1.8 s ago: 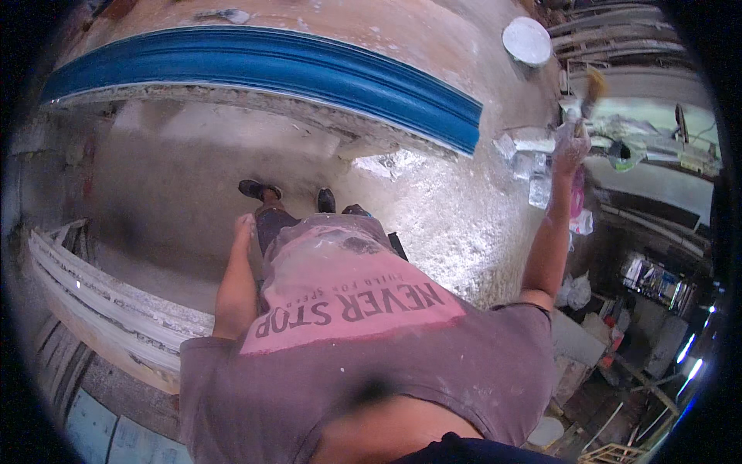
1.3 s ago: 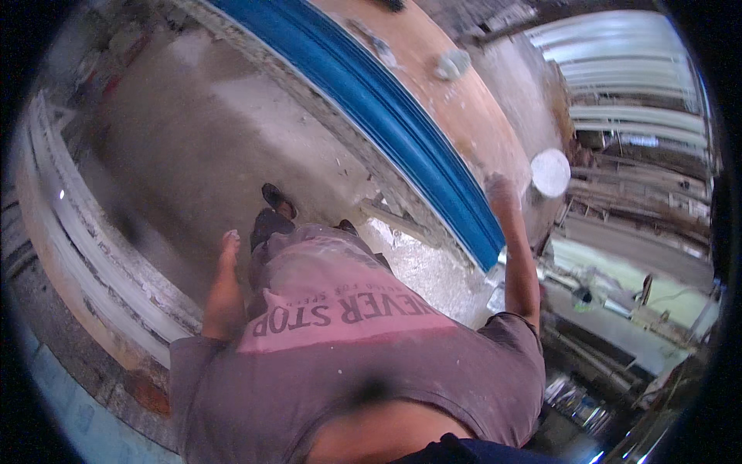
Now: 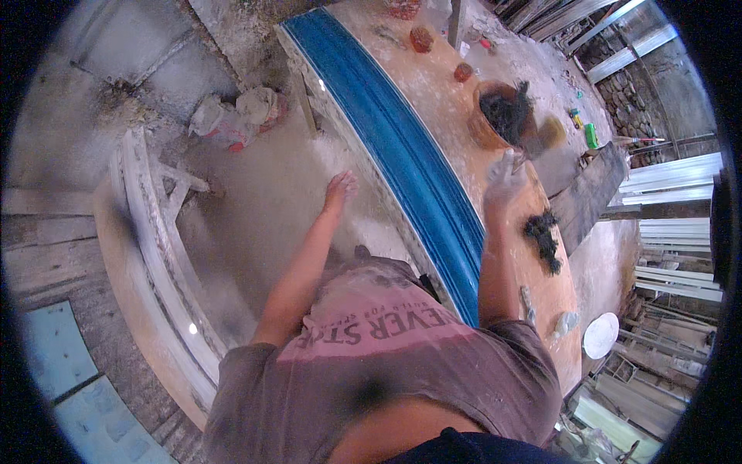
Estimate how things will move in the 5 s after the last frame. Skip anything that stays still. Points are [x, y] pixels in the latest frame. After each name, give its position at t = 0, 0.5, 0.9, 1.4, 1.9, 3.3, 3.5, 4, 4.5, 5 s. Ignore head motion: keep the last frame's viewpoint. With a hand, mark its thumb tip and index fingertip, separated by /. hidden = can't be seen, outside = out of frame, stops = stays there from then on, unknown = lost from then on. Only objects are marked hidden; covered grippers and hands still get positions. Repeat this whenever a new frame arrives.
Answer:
paintbrush with tan bristles: [536, 144] [372, 9] [333, 10] hidden hidden [540, 388] [569, 390] [527, 389] [522, 420] [528, 445]
left hand: [349, 177]/[348, 172] [336, 95]/[339, 96] [330, 103]/[334, 104] [316, 119]/[318, 120] [370, 199]/[372, 198] [471, 359]/[470, 354] stops
right hand: [493, 153]/[487, 159] [378, 17]/[382, 22] [340, 6]/[347, 8] [433, 73]/[431, 85] [494, 209]/[495, 208] [537, 396]/[536, 395] [560, 398]/[555, 395] [528, 395]/[527, 392] [525, 421]/[527, 419] [530, 439]/[529, 438]

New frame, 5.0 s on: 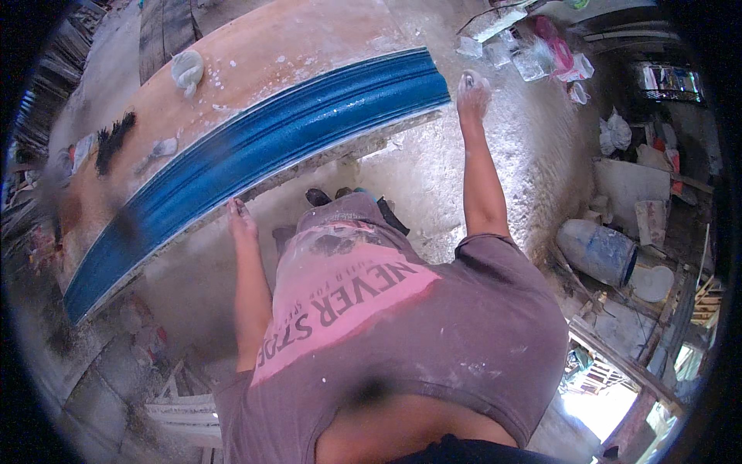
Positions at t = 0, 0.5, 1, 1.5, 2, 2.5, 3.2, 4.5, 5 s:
paintbrush with tan bristles: [468, 81] [371, 77] [298, 97] [394, 64] [150, 196] [92, 262] [63, 304] [82, 289] [67, 308]
left hand: [230, 201]/[230, 198] [218, 218]/[218, 215] [214, 231]/[213, 229] [206, 275]/[202, 276] [163, 291]/[163, 283] [139, 331]/[138, 324] [102, 332]/[102, 328] [88, 326]/[88, 325] [67, 323]/[66, 323]
right hand: [451, 77]/[453, 77] [377, 67]/[381, 70] [310, 85]/[315, 84] [389, 64]/[397, 63] [147, 195]/[148, 190] [92, 263]/[92, 260] [64, 302]/[64, 299] [80, 286]/[83, 282] [67, 309]/[69, 305]

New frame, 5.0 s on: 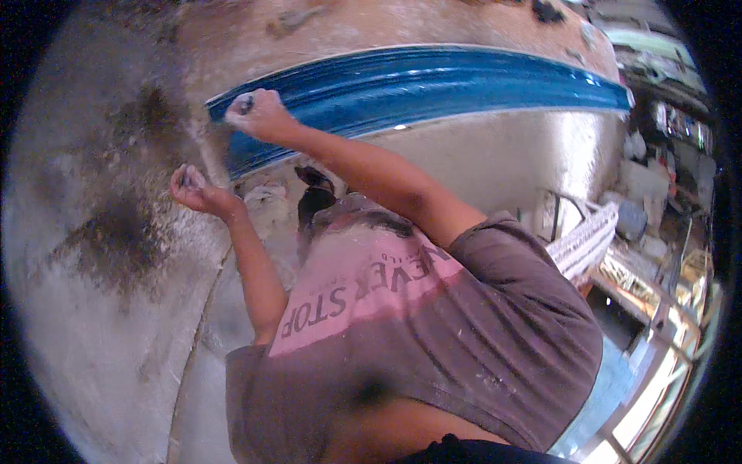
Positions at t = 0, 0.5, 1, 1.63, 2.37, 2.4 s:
paintbrush with tan bristles: [230, 119] [519, 70] [534, 77] [453, 73] [320, 88] [346, 78]
left hand: [194, 167]/[185, 170] [397, 93]/[392, 81] [453, 76]/[449, 67] [385, 121]/[382, 118] [277, 153]/[280, 148] [283, 142]/[286, 138]
right hand: [238, 117]/[245, 112] [508, 70]/[511, 67] [541, 77]/[539, 76] [450, 73]/[448, 70] [328, 89]/[326, 88] [355, 80]/[353, 78]

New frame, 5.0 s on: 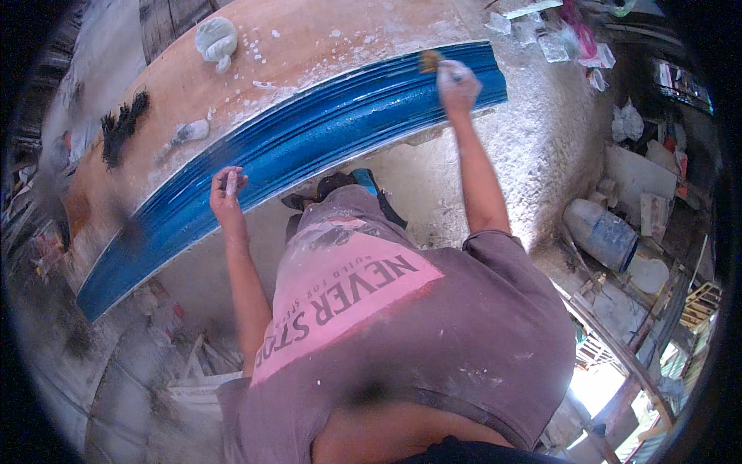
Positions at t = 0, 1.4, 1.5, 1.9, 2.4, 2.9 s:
paintbrush with tan bristles: [441, 66] [314, 135] [259, 159] [129, 238] [84, 280] [62, 286]
left hand: [232, 174]/[235, 170] [187, 245]/[188, 240] [172, 253]/[172, 248] [130, 310]/[130, 306] [117, 332]/[117, 328] [91, 328]/[93, 325]
right hand: [442, 66]/[442, 65] [310, 134]/[311, 127] [256, 160]/[257, 153] [126, 238]/[126, 234] [82, 281]/[82, 278] [63, 293]/[64, 288]

